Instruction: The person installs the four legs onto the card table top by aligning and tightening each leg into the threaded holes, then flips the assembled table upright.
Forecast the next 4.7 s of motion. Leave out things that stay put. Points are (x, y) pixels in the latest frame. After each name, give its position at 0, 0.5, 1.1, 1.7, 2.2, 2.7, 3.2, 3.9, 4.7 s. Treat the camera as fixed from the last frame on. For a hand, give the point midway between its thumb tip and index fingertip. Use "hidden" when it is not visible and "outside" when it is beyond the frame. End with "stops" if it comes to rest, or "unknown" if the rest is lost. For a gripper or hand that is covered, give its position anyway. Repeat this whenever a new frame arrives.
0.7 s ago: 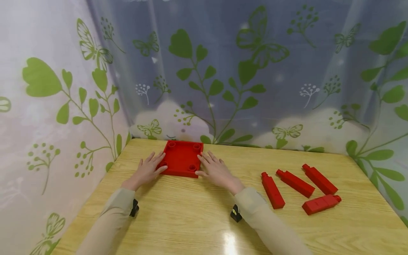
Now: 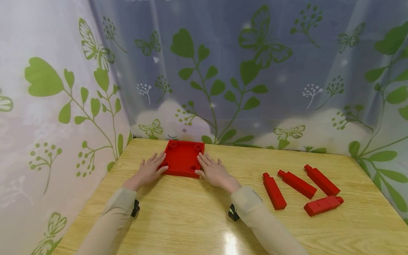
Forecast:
red square table top: (182, 159) (187, 160) (195, 163) (207, 166) (216, 168) (225, 170) (229, 174) (235, 187) (238, 197)
right hand: (197, 162) (202, 164) (210, 166) (223, 170) (230, 172) (240, 175) (246, 180) (252, 192) (256, 202)

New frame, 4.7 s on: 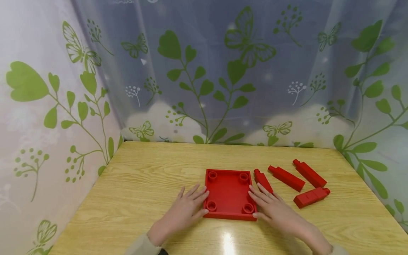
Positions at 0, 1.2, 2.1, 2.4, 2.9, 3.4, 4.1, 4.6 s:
red table leg: (264, 184) (264, 186) (270, 178) (273, 172) (265, 164) (242, 157) (215, 160) (211, 164)
right hand: (247, 198) (262, 185) (272, 175) (273, 166) (263, 157) (242, 150) (216, 151) (212, 155)

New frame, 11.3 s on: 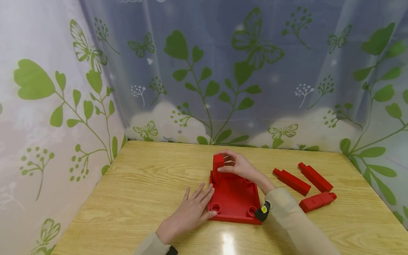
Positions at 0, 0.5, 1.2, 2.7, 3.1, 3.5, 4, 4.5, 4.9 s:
right hand: (216, 160) (215, 161) (216, 161) (217, 161) (217, 161) (223, 162) (248, 162) (282, 168) (290, 176)

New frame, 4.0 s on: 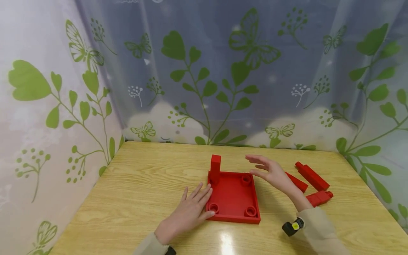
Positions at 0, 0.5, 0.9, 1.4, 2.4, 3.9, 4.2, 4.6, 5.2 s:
red table leg: (293, 181) (293, 181) (293, 181) (289, 180) (286, 170) (250, 168) stops
right hand: (246, 162) (279, 168) (287, 176) (290, 180) (282, 165) (247, 158) (245, 158) stops

